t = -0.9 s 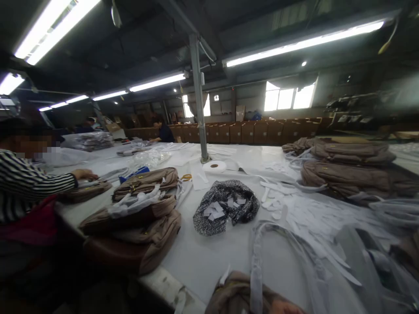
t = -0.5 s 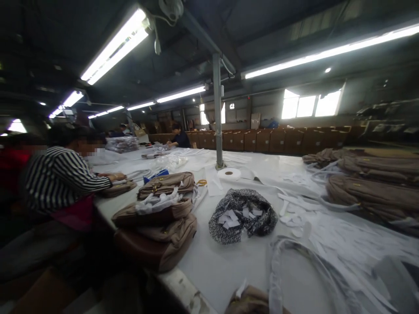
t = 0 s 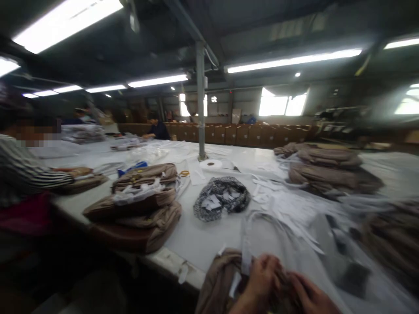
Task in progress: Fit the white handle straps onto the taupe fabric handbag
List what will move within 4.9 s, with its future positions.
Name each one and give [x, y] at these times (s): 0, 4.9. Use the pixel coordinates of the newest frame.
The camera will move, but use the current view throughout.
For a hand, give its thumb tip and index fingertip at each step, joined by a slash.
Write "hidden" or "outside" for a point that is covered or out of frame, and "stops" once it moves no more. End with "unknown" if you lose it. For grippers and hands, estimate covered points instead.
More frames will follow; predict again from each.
taupe handbag with white-wrapped handles: [242, 286] outside

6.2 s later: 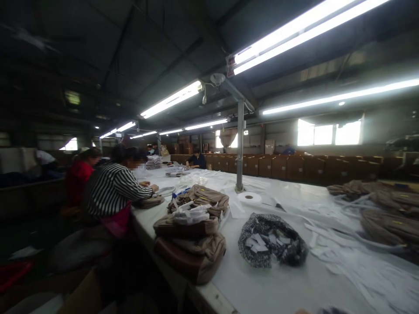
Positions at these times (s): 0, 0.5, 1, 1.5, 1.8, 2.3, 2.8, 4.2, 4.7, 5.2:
taupe handbag with white-wrapped handles: hidden outside outside outside outside outside outside outside [380, 302] [348, 279]
white wrapping strip: hidden hidden hidden hidden hidden hidden hidden hidden [367, 277] [372, 249]

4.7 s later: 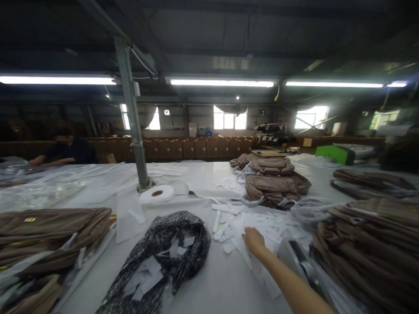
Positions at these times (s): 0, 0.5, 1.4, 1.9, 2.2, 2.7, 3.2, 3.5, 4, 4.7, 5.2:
white wrapping strip: [247, 244] [251, 220] outside outside hidden outside outside outside outside outside outside
right hand: [241, 236]/[243, 236] [245, 221]/[245, 229] outside outside unknown

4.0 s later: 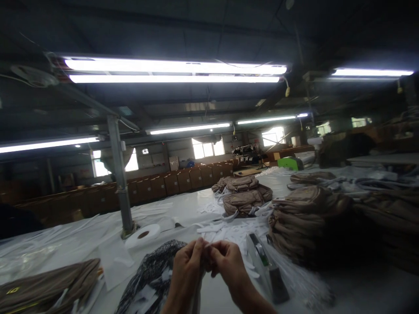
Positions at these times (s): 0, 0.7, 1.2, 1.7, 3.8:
taupe handbag with white-wrapped handles: [198, 302] outside outside outside hidden
white wrapping strip: [205, 246] [211, 241] [210, 241] [212, 231] hidden
left hand: [205, 238]/[206, 250] [215, 234]/[209, 239] [209, 227]/[209, 232] [211, 218]/[211, 223] unknown
right hand: [205, 243]/[207, 252] [215, 241]/[212, 237] [218, 248]/[213, 254] [207, 254]/[203, 249] [248, 297]/[246, 299]

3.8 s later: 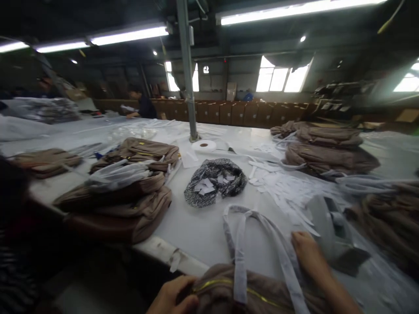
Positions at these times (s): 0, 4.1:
right hand: [295, 238]/[289, 235] [199, 281]/[194, 287]

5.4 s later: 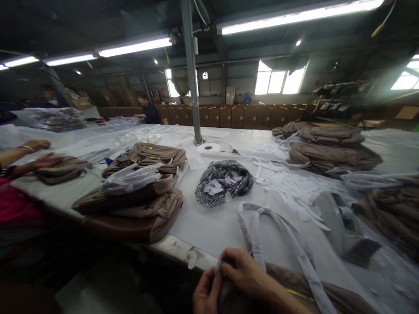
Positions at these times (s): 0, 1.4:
taupe handbag with white-wrapped handles: [275, 292] [283, 298]
left hand: [220, 273]/[220, 270] [224, 281]/[227, 275]

